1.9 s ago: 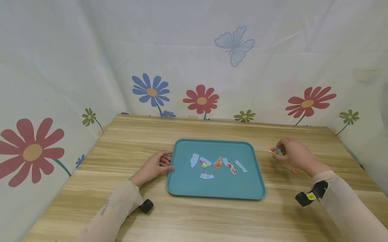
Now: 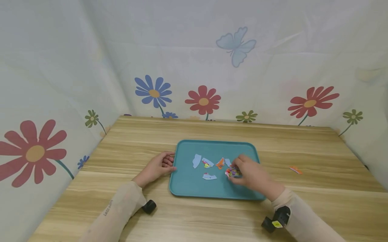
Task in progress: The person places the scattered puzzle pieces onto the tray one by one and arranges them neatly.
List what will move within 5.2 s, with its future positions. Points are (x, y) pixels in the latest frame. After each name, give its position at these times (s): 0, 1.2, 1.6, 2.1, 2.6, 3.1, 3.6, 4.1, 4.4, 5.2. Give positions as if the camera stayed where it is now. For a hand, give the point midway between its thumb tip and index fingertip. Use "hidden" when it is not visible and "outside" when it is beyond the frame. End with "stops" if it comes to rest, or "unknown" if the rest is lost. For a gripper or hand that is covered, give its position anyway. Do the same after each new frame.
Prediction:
large multicolored puzzle piece: (233, 173) (227, 180) stops
right hand: (227, 171) (220, 180) (220, 179) (229, 169) (251, 159) (268, 157) (277, 159) (282, 162) (285, 164) (287, 168)

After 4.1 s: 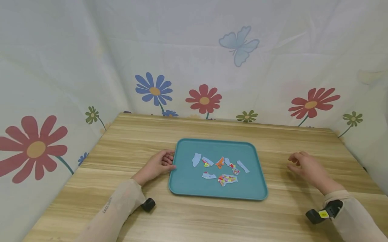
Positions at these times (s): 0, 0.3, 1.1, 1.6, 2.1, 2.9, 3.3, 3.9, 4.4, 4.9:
thin orange puzzle piece: hidden hidden (296, 170) (295, 170) (294, 169) (295, 168) (293, 162) (284, 161) (273, 166) (263, 173)
right hand: (282, 163) (284, 164) (286, 169) (287, 168) (287, 168) (288, 167) (285, 163) (276, 162) (265, 167) (255, 171)

